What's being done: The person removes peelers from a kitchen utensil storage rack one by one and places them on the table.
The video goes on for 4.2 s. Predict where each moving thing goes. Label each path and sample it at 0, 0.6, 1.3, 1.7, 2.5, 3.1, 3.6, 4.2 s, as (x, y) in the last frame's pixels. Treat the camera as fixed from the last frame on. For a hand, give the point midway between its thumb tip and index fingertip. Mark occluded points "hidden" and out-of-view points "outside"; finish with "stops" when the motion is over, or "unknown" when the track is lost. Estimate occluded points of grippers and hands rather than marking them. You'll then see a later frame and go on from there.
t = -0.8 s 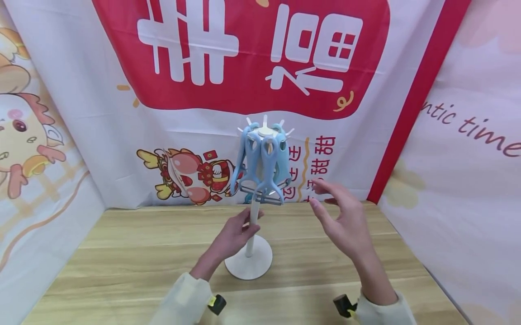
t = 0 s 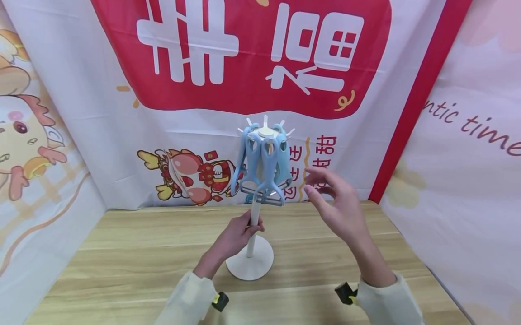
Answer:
light blue Y-shaped peeler: (283, 165) (283, 166) (288, 163) (291, 159) (306, 162) (305, 169) (303, 177) (302, 187)
right hand: (301, 178) (283, 161) (281, 161) (285, 157) (301, 159) (301, 166) (299, 172) (297, 183)

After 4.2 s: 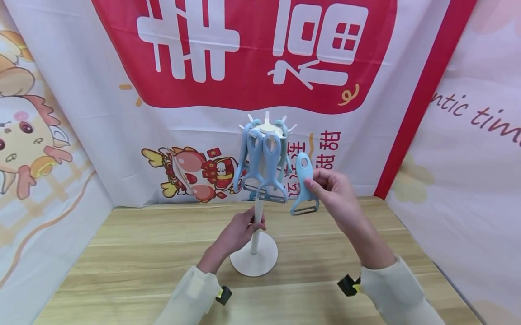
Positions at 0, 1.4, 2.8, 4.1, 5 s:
light blue Y-shaped peeler: (305, 184) (306, 210) (302, 237) (292, 258) (291, 268)
right hand: (300, 180) (300, 205) (296, 232) (289, 249) (288, 257)

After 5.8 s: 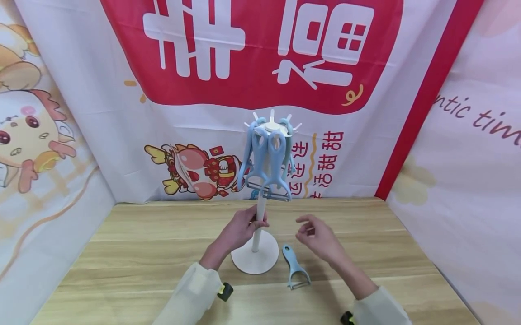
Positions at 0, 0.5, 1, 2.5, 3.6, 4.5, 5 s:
pale teal Y-shaped peeler: (289, 149) (289, 149) (289, 149) (295, 151) (309, 157) (314, 170) (316, 181)
right hand: (293, 229) (293, 185) (284, 161) (290, 147) (304, 156) (307, 170) (308, 180)

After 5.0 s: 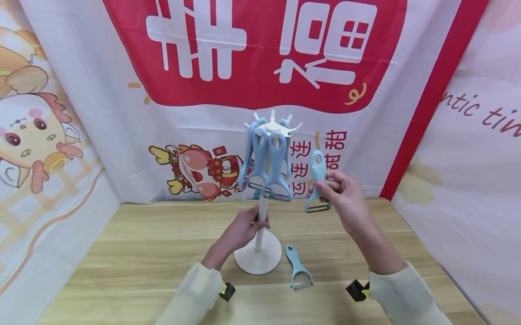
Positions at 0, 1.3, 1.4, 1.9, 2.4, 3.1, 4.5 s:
pale teal Y-shaped peeler: (318, 181) (321, 212) (322, 214) (322, 229) (317, 236) (320, 248) (318, 261)
right hand: (310, 180) (314, 209) (315, 212) (314, 226) (311, 234) (314, 246) (317, 259)

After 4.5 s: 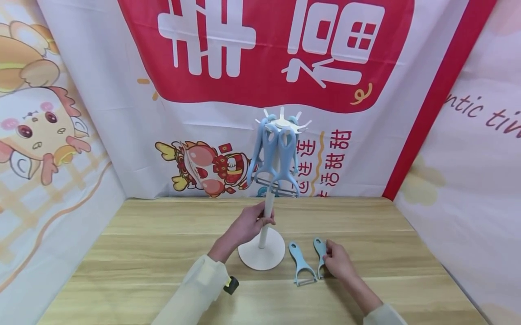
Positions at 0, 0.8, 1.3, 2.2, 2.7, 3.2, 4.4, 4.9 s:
light blue Y-shaped peeler: hidden (295, 139) (295, 139) (295, 141) (298, 138) (301, 136) (320, 180) (323, 188)
right hand: (321, 256) (325, 195) (302, 154) (284, 138) (290, 130) (296, 125) (313, 171) (315, 183)

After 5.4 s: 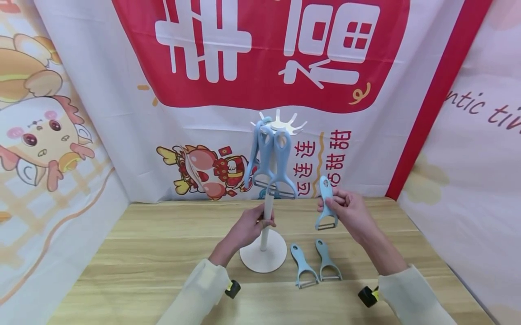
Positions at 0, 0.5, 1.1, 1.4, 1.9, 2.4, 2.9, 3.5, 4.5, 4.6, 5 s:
light blue Y-shaped peeler: (327, 202) (331, 218) (340, 233) (344, 237) (347, 247) (347, 252) (348, 255) stops
right hand: (318, 195) (324, 211) (334, 226) (338, 231) (340, 241) (340, 246) (343, 251) (343, 252) (335, 224) (330, 219) (311, 206)

